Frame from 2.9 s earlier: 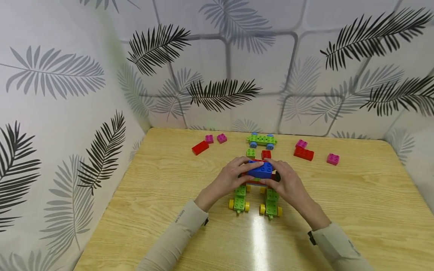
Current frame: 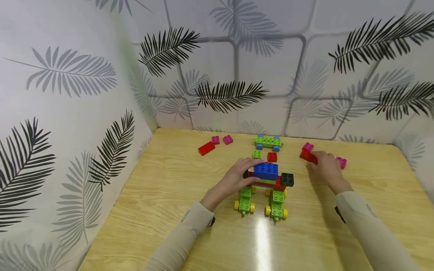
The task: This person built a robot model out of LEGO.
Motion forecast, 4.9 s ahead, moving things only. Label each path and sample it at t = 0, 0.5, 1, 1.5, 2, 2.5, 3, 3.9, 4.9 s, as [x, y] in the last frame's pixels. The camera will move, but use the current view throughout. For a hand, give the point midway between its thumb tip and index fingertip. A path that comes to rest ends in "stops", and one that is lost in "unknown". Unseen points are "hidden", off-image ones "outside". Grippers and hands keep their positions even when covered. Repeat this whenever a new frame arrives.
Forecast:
red rectangular brick: [308, 156] [300, 153] [280, 165] stops
red rectangular brick: [206, 148] [206, 148] [206, 148] [206, 148] [206, 148] [206, 148] [206, 148] [208, 147] [225, 147]
left hand: [260, 168] [260, 168] [260, 168] [260, 168] [260, 168] [261, 168] [260, 168] [213, 143] [230, 145]
right hand: [302, 157] [293, 153] [273, 163] [272, 165] stops

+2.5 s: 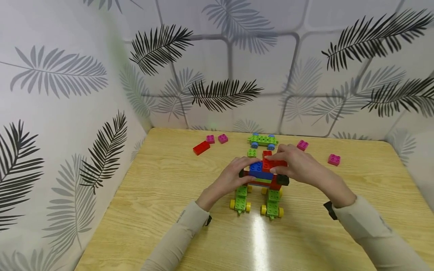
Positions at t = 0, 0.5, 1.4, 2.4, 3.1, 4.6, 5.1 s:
red rectangular brick: [201, 148] [201, 148] [203, 146] [220, 146] [244, 162] [251, 165] [252, 166]
left hand: [256, 167] [255, 167] [208, 142] [225, 144] [248, 161] [254, 163] [255, 164]

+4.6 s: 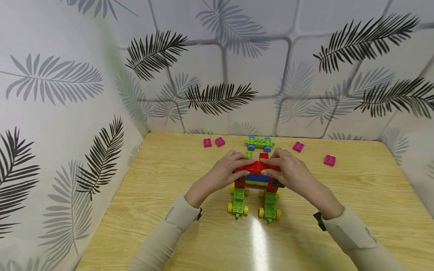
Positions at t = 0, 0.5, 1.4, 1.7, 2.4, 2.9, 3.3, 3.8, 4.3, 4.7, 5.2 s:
blue rectangular brick: [256, 178] [256, 178] [256, 178] [256, 178] [257, 182] [258, 182] [258, 182] [259, 185] stops
red rectangular brick: [269, 168] [269, 168] [269, 168] [269, 168] [272, 174] [272, 174] [273, 173] [274, 177] stops
red rectangular brick: hidden hidden hidden hidden hidden [261, 163] [261, 163] [261, 163] [259, 165] [262, 163] [264, 151]
left hand: [251, 165] [251, 166] [252, 166] [252, 167] [251, 168] [251, 169] [252, 169] [252, 172] stops
right hand: [260, 165] [260, 165] [259, 166] [260, 164] [260, 155] [258, 157] [260, 156] [263, 157] [255, 164] [258, 161] [262, 150]

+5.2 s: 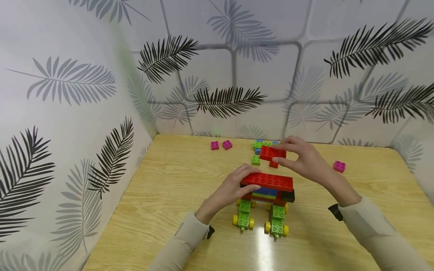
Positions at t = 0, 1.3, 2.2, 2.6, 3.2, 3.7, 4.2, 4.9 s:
red rectangular brick: [273, 154] [267, 174] [267, 175] [267, 176] [268, 175] stops
left hand: [259, 176] [257, 172] [261, 173] [261, 173] [249, 159] [221, 144] [221, 139] [219, 146]
right hand: [270, 154] [265, 173] [265, 174] [265, 174] [264, 174] [267, 171] stops

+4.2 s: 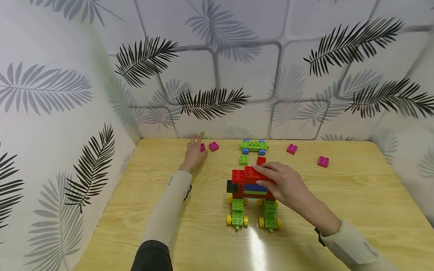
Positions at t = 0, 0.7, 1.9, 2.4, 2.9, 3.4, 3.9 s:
pink square brick: [202, 148] [201, 150] [230, 174] stops
left hand: [207, 141] [205, 147] [230, 172] stops

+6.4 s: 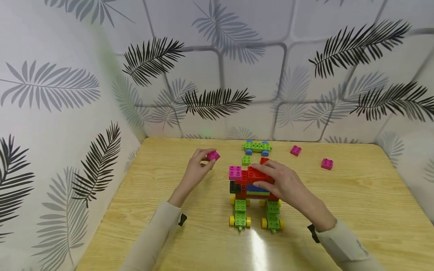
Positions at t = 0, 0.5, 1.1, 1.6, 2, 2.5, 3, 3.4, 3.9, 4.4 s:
pink square brick: [213, 156] [218, 159] [225, 167] stops
left hand: [217, 153] [221, 157] [228, 166] [231, 166] [231, 167] [232, 167] [232, 166] [232, 166] [234, 167] [245, 170]

